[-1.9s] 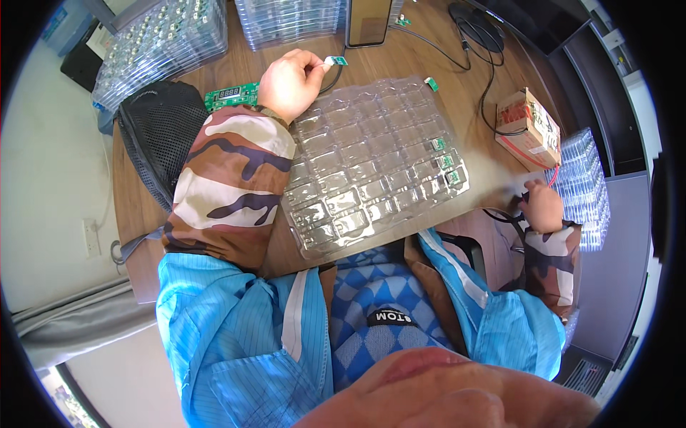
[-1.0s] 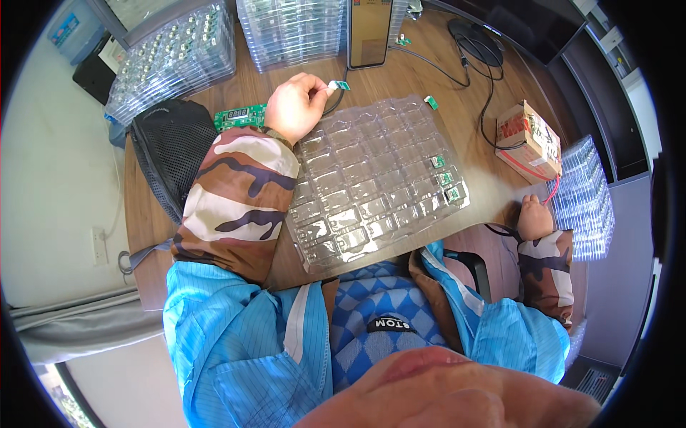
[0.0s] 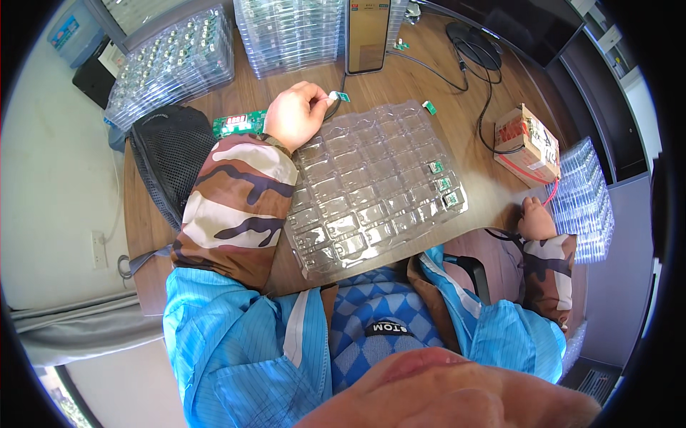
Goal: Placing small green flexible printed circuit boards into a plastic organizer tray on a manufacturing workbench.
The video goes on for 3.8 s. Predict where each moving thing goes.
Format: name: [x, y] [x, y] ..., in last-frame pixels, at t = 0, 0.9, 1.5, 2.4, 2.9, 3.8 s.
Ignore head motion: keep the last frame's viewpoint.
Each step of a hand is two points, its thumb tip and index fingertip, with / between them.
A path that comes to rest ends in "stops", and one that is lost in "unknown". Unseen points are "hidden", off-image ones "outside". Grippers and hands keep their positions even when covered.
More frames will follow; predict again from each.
small green circuit board: [343, 96] [345, 100] [349, 104] [341, 99] [340, 100] [303, 103]
small green circuit board: [430, 107] [430, 107] [430, 107] [430, 107] [431, 103] [618, 211]
black test cable with white connector: [333, 96] [336, 99] [339, 103] [331, 98] [331, 99] [298, 98]
left hand: [331, 100]/[321, 103] [330, 104]/[322, 105] [336, 108]/[329, 109] [326, 101]/[320, 100] [325, 102]/[318, 102] [293, 98]/[288, 100]
right hand: [526, 218]/[526, 208] [423, 98]/[424, 69] [385, 57]/[394, 29] [455, 137]/[457, 133] [423, 106]/[426, 98] [615, 213]/[615, 210]

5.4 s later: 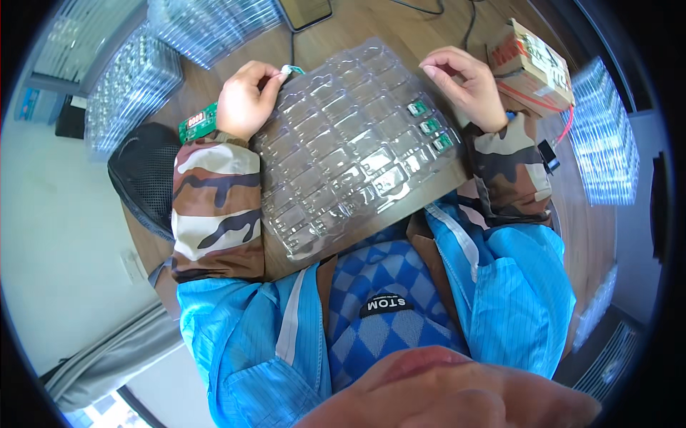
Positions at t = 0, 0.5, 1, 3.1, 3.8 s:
right hand: [430, 70]/[427, 65] [426, 92]/[420, 81] [426, 91]/[420, 79] [433, 81]/[420, 74] [434, 83]/[423, 75]

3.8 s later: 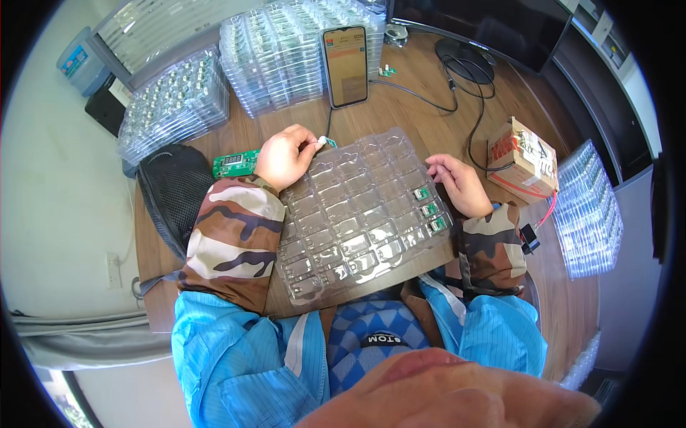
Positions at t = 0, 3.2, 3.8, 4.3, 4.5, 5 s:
right hand: [439, 170]/[431, 162] [525, 230]/[526, 222] [525, 230]/[525, 222] [525, 231]/[525, 223] [524, 233]/[526, 223] [375, 138]/[376, 133]

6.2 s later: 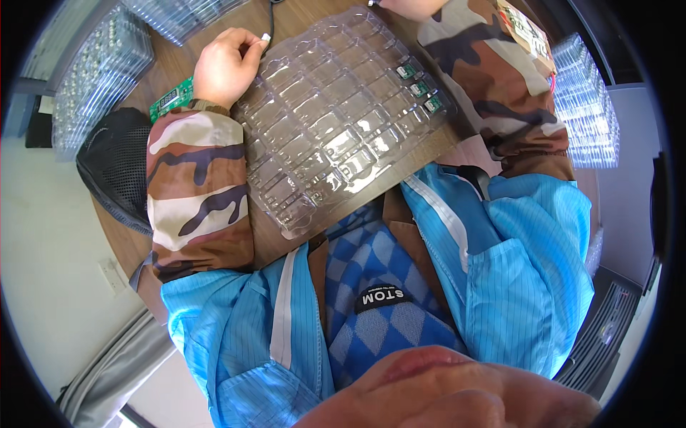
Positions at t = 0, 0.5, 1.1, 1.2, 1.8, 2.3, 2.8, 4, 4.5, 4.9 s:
small green circuit board: [406, 71] [407, 71] [407, 71] [404, 71] [309, 28] [285, 27] [274, 30] [273, 32] [280, 33] [278, 35]
right hand: [384, 4]/[390, 4] [409, 73]/[414, 66] [421, 69]/[416, 62] [420, 71]/[414, 65] [312, 23]/[301, 29] [298, 28]/[289, 26] [289, 30]/[289, 29] [285, 35]/[287, 33] [501, 88]/[507, 76] [519, 120]/[519, 115]

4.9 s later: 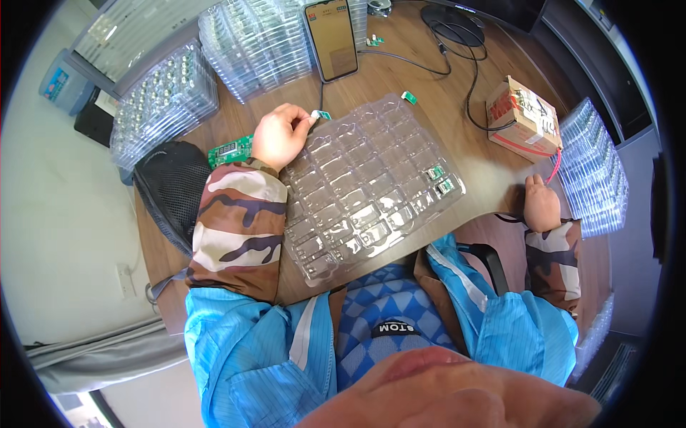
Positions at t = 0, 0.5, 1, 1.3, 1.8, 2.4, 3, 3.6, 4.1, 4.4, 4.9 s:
small green circuit board: [409, 97] [409, 97] [409, 97] [409, 97] hidden hidden [408, 96] [438, 132] [617, 183] [612, 180] hidden
small green circuit board: [324, 114] [324, 116] [325, 117] [324, 117] [328, 118] [332, 122] [328, 118] [306, 119] [285, 117] stops
black test cable with white connector: [315, 114] [314, 115] [315, 115] [314, 116] [318, 117] [322, 121] [318, 117] [299, 118] [280, 117] stops
left hand: [312, 119]/[304, 122] [311, 119]/[303, 121] [311, 119]/[303, 119] [311, 120]/[303, 121] [314, 121]/[308, 124] [317, 126]/[310, 126] [314, 121]/[307, 123] [290, 122]/[287, 124] [276, 119]/[270, 123] stops
right hand: [531, 193]/[531, 189] [529, 190]/[529, 185] [532, 195]/[530, 185] [529, 196]/[531, 185] [398, 91]/[395, 68] [344, 60]/[348, 38] [409, 98]/[412, 92] [459, 139]/[452, 128] [622, 188]/[622, 189] [611, 183]/[613, 182] [614, 185]/[616, 185]

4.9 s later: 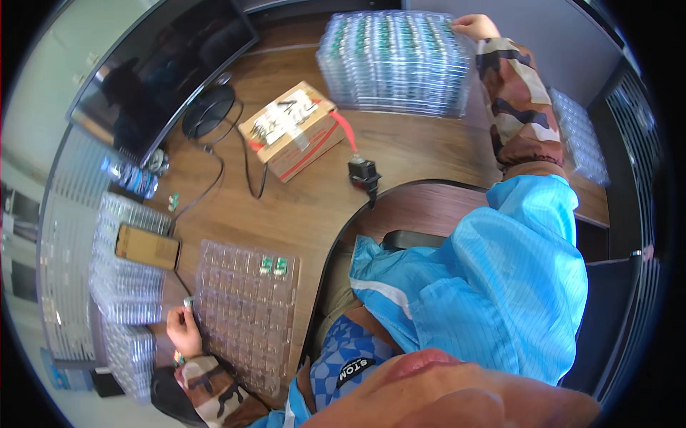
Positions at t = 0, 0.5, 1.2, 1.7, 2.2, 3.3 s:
small green circuit board: [190, 300] [195, 284] [200, 283] stops
small green circuit board: [266, 264] [266, 264] [266, 264] [273, 261] [209, 258] [213, 266]
black test cable with white connector: [187, 303] [190, 289] [196, 287] stops
left hand: [185, 309]/[186, 311] [191, 294]/[189, 296] [198, 294]/[196, 295] stops
right hand: [451, 27]/[454, 24] [356, 33]/[335, 25] [266, 235]/[260, 233] [289, 249]/[280, 245] [215, 252]/[209, 248] [206, 245]/[205, 244]

